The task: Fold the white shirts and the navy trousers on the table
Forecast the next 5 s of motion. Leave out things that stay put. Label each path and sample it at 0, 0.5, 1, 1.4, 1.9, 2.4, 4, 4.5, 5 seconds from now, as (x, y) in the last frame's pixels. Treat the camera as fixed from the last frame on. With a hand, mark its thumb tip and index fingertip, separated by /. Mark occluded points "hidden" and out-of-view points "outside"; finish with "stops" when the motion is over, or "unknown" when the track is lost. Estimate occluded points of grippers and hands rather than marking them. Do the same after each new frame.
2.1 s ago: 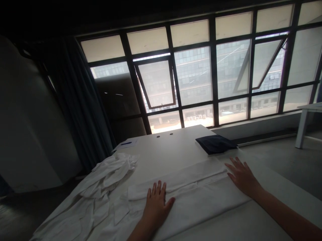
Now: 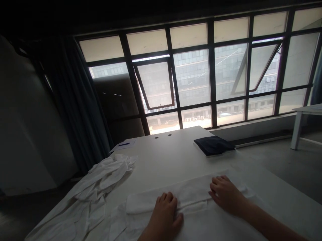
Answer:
white shirt: (190, 212) (190, 213) (191, 212) (192, 209) (201, 204) (203, 206) (203, 202) stops
left hand: (180, 216)/(179, 206) (177, 221)/(170, 192) (166, 233)/(162, 193) (161, 217)/(160, 192) (145, 200)/(139, 185) (143, 203)/(142, 194) (151, 196)/(153, 187) (148, 190)/(145, 181) (147, 188)/(146, 180)
right hand: (210, 193)/(211, 193) (218, 186)/(214, 174) (207, 199)/(200, 184) (208, 200)/(200, 187) (185, 204)/(181, 186) (182, 209)/(177, 193) outside/(140, 234) outside unknown

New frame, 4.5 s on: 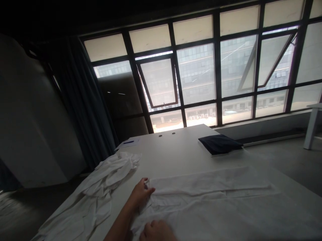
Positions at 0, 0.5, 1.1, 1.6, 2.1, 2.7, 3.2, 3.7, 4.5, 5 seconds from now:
white shirt: (209, 204) (209, 203) (208, 203) (210, 204) (213, 204) (221, 200) (234, 201) (235, 203) (236, 205) (235, 207)
left hand: (153, 189)/(150, 179) (152, 187)/(151, 179) (148, 188)/(153, 180) (153, 183)/(162, 182) (157, 175)/(164, 184) (172, 188)/(171, 181) (197, 222)/(205, 210) (199, 231)/(207, 222) unknown

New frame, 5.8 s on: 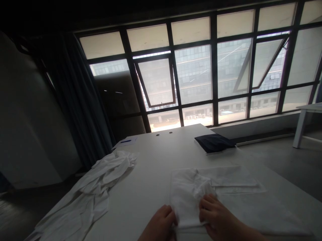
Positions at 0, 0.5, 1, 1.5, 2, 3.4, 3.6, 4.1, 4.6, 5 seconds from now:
white shirt: (225, 201) (226, 202) (226, 202) (226, 202) (222, 199) (220, 203) stops
left hand: (167, 240)/(176, 228) (168, 236)/(171, 236) (169, 234)/(176, 227) (172, 234)/(180, 211) (172, 206)/(171, 210) (168, 179)/(168, 185) (168, 180)/(167, 185) (169, 179)/(167, 188) (167, 180)/(166, 185) (178, 189)/(178, 182)
right hand: (213, 229)/(202, 225) (217, 234)/(207, 238) (216, 233)/(208, 237) (216, 236)/outside (213, 237)/(209, 238) (186, 177)/(187, 178) (188, 177)/(188, 178) (187, 175)/(186, 175) (189, 177)/(188, 176) (189, 177)/(189, 177)

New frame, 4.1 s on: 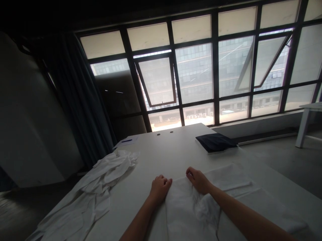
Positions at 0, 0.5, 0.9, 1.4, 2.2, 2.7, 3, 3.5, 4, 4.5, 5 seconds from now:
white shirt: (221, 204) (222, 204) (221, 202) (222, 202) (200, 191) (199, 192) (200, 192) (202, 193) stops
left hand: (170, 179)/(168, 187) (168, 180)/(167, 185) (179, 188)/(179, 181) (193, 206)/(185, 184) (178, 186)/(175, 175) unknown
right hand: (188, 175)/(187, 175) (190, 177)/(189, 176) (190, 177)/(190, 177) (192, 175)/(192, 175) (190, 177)/(192, 177) (194, 178)/(194, 178) (192, 176)/(193, 176) (190, 175)/(189, 173) (191, 176)/(188, 167) (193, 180)/(193, 175) (194, 182)/(191, 177)

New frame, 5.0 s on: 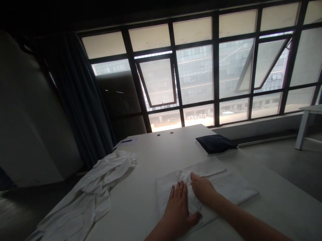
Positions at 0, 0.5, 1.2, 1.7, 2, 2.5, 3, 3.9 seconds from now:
white shirt: (203, 194) (203, 195) (205, 195) (205, 195) (205, 195) (204, 195) (204, 195) (186, 201)
left hand: (201, 217)/(188, 186) (196, 207)/(185, 185) (189, 203)/(178, 182) (192, 210)/(195, 191) (194, 211)/(191, 187) (195, 207)/(185, 183) (195, 208)/(186, 183) (189, 206)/(183, 182)
right hand: (194, 183)/(191, 178) (192, 183)/(186, 181) (192, 186)/(189, 175) (199, 189)/(201, 192) (200, 188)/(203, 193) (201, 185)/(204, 190) (193, 194)/(190, 178) (211, 172)/(216, 173)

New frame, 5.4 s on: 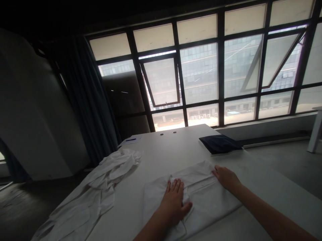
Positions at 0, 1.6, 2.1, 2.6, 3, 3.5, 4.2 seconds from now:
white shirt: (190, 199) (175, 200) (179, 201) (175, 207) (173, 209) (171, 209) (175, 207)
left hand: (192, 204)/(185, 183) (164, 172)/(165, 177) (163, 186)/(163, 183) (163, 175)/(160, 184) (159, 177)/(158, 184) (159, 177)/(159, 182) (159, 175)/(159, 179)
right hand: (214, 171)/(216, 173) (156, 208)/(155, 197) (187, 166)/(185, 167) (184, 170)/(187, 175) (184, 173)/(190, 180) (182, 174)/(188, 180) (187, 171)/(189, 175)

